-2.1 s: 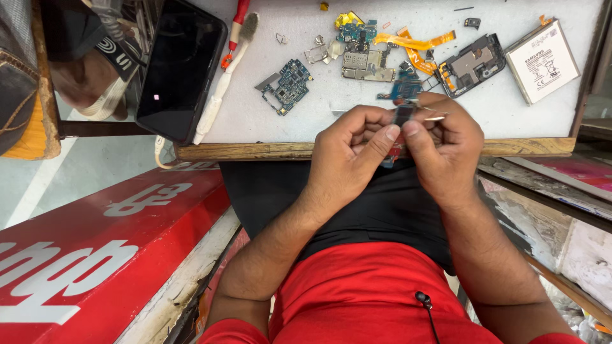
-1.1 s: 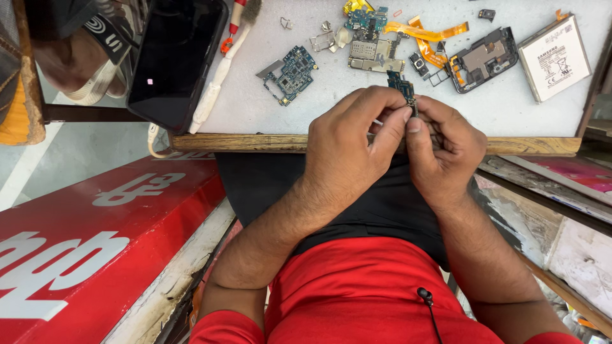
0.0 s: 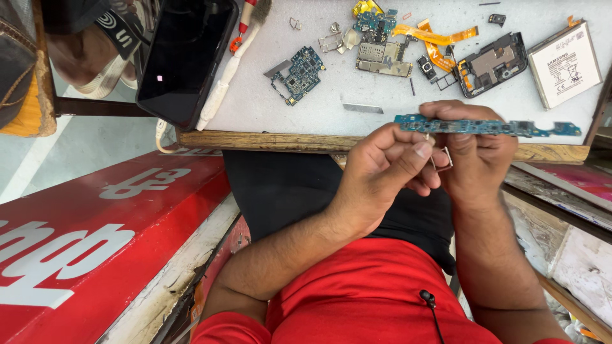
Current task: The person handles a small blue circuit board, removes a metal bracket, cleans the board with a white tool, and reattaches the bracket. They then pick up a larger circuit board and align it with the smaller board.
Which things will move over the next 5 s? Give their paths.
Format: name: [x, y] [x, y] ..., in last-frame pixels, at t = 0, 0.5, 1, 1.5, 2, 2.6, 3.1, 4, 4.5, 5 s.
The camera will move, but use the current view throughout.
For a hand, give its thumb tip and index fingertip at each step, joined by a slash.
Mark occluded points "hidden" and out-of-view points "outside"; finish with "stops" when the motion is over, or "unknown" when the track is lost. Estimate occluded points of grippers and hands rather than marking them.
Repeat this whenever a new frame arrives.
long narrow blue circuit board: [486, 127] [477, 88] [449, 81] [447, 77] [452, 83] [449, 94] [450, 91] [466, 92] [465, 92] [481, 81]
thin metal bracket frame: [440, 158] [436, 128] [461, 126] [449, 128] [440, 136] [423, 147] [443, 142] [468, 146] [469, 144] [483, 130]
flat silver blade tool: [363, 108] [370, 108] [406, 137] [412, 136] [417, 132] [402, 133] hidden hidden hidden hidden
left hand: [420, 146]/[428, 146] [354, 118]/[359, 95] [393, 145]/[402, 131] [413, 140]/[421, 118] [411, 141]/[415, 118] [404, 138]/[404, 128] [413, 138]/[418, 134] [431, 139]/[437, 137] [439, 144]/[436, 143] [425, 138]/[425, 130]
right hand: [459, 132]/[451, 119] [455, 116]/[451, 103] [447, 122]/[428, 95] [440, 123]/[429, 95] [437, 126]/[433, 103] [430, 130]/[434, 108] [435, 130]/[433, 109] [454, 134]/[443, 118] [456, 137]/[444, 120] [463, 122]/[456, 105]

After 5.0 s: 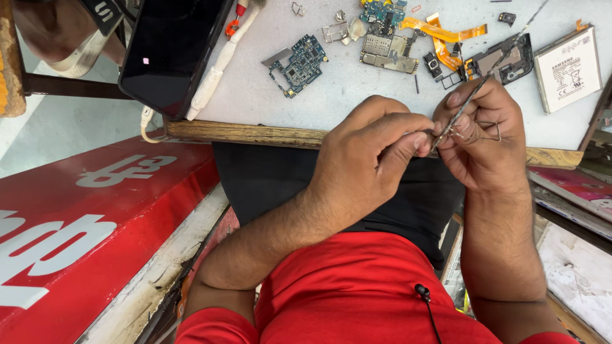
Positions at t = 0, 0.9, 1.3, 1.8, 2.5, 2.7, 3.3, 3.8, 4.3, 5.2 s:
long narrow blue circuit board: [483, 81] [480, 89] [471, 99] [465, 91] [452, 80] [467, 78] [449, 81] [447, 82] [437, 90] [438, 100]
thin metal bracket frame: [481, 131] [452, 138] [446, 138] [438, 147] [425, 160] [421, 148] hidden hidden hidden hidden
flat silver blade tool: hidden hidden hidden hidden hidden [369, 90] [351, 89] stops
left hand: [426, 137]/[425, 129] [423, 144]/[421, 124] [417, 137]/[421, 127] [425, 132]/[419, 133] [415, 138]/[408, 129] [375, 104]/[371, 71] [401, 121]/[400, 110] [392, 127]/[400, 116] [383, 119]/[385, 111] [394, 111]/[388, 109]
right hand: [462, 122]/[456, 105] [445, 128]/[450, 118] [441, 127]/[453, 119] [441, 123]/[451, 118] [436, 114]/[439, 105] [440, 114]/[445, 101] [419, 113]/[428, 108] [414, 110]/[427, 105] [407, 115]/[414, 102] [409, 120]/[421, 107]

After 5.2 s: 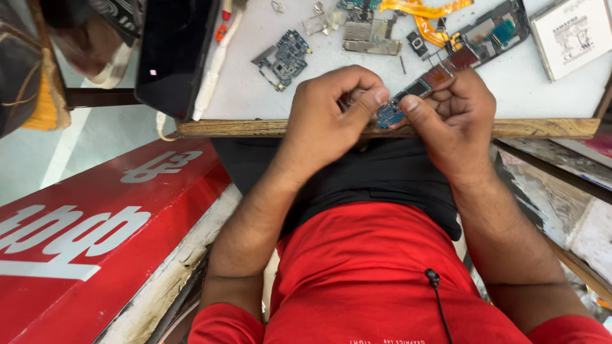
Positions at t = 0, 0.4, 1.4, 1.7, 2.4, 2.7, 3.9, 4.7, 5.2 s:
long narrow blue circuit board: [437, 76] [439, 80] [452, 82] [454, 71] [437, 68] [446, 66] [437, 72] [444, 73] [442, 52]
left hand: [388, 93]/[383, 91] [389, 98]/[382, 96] [371, 91]/[367, 79] [385, 84]/[376, 58] [403, 108]/[391, 102] [393, 116]/[389, 113] [376, 100]/[369, 94] [361, 86]/[360, 76] [355, 91]/[332, 58]
right hand: [411, 99]/[423, 84] [413, 103]/[423, 89] [420, 102]/[432, 91] [425, 97]/[433, 90] [421, 100]/[436, 94] [425, 98]/[437, 95] [413, 99]/[427, 97] [417, 97]/[431, 99] [425, 84]/[430, 82]

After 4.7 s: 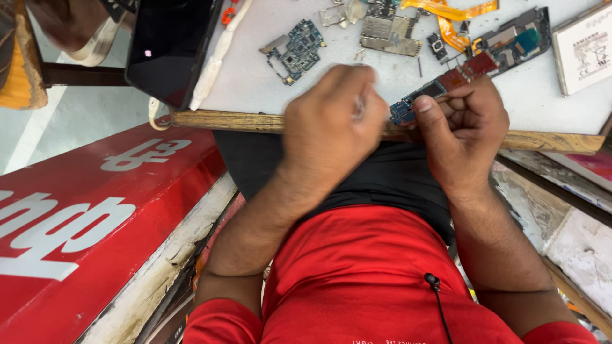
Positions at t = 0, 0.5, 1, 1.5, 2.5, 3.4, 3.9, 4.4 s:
long narrow blue circuit board: [453, 78] [454, 57] [450, 59] [448, 67] [474, 75] [475, 85] [467, 84] [461, 87]
thin metal bracket frame: [351, 68] [351, 68] [330, 13] stops
flat silver blade tool: [349, 78] [349, 78] [349, 78] [349, 78] [349, 78] [404, 123] [418, 117] [411, 118]
left hand: [371, 85]/[370, 74] [361, 90]/[341, 53] [346, 20]/outside [405, 142]/[410, 82] [353, 100]/[338, 79] [406, 121]/[411, 110] [409, 122]/[412, 110] [413, 116]/[416, 109]
right hand: [423, 100]/[437, 104] [433, 88]/[438, 87] [436, 87]/[430, 84] [434, 96]/[437, 102] [457, 100]/[449, 99] [440, 113]/[434, 105] [445, 110]/[440, 107] [439, 111]/[438, 110]

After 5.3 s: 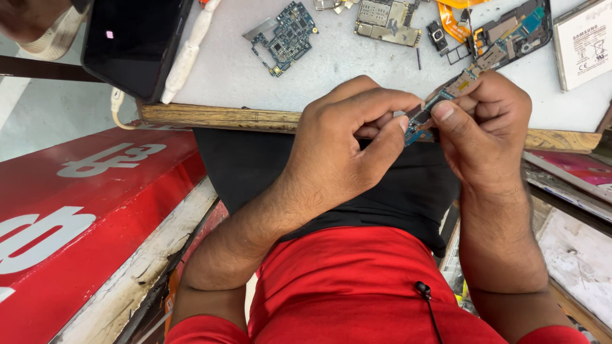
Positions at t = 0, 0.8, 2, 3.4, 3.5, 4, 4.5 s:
long narrow blue circuit board: [464, 82] [462, 86] [406, 91] [407, 92] [406, 90] [417, 96] [435, 84]
flat silver blade tool: [402, 113] hidden hidden hidden hidden hidden [414, 105]
left hand: [404, 123]/[421, 102] [410, 118]/[419, 106] [386, 116]/[382, 98] [378, 110]/[380, 103] [380, 108]/[381, 98] [368, 113]/[361, 107] [403, 115]/[403, 99]
right hand: [444, 104]/[441, 105] [442, 109]/[440, 110] [400, 114]/[408, 116] [402, 113]/[409, 114] [401, 112]/[410, 115] [419, 115]/[421, 115] [432, 111]/[428, 105]

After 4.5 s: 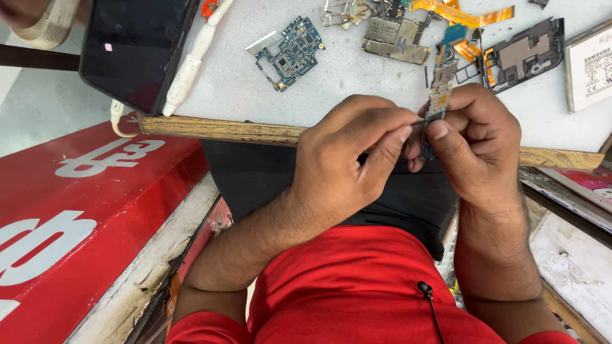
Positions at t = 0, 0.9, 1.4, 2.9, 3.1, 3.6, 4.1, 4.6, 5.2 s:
long narrow blue circuit board: [440, 96] [432, 87] [438, 89] [448, 89] [451, 88] [437, 86] [424, 80] [447, 60] [419, 77]
flat silver blade tool: [419, 121] [417, 109] hidden hidden hidden [409, 105] [388, 120] [387, 116] [386, 111]
left hand: [407, 130]/[408, 115] [409, 120]/[409, 99] [419, 131]/[421, 115] [422, 130]/[428, 116] [420, 128]/[427, 112] [415, 115]/[415, 97] [413, 102]/[402, 101] [409, 105]/[393, 109] [405, 103]/[400, 94]
right hand: [436, 123]/[432, 116] [430, 119]/[423, 104] [437, 121]/[426, 102] [448, 123]/[434, 104] [453, 120]/[435, 102] [433, 116]/[430, 89] [429, 112]/[441, 80] [445, 102]/[445, 69] [420, 109]/[432, 84]

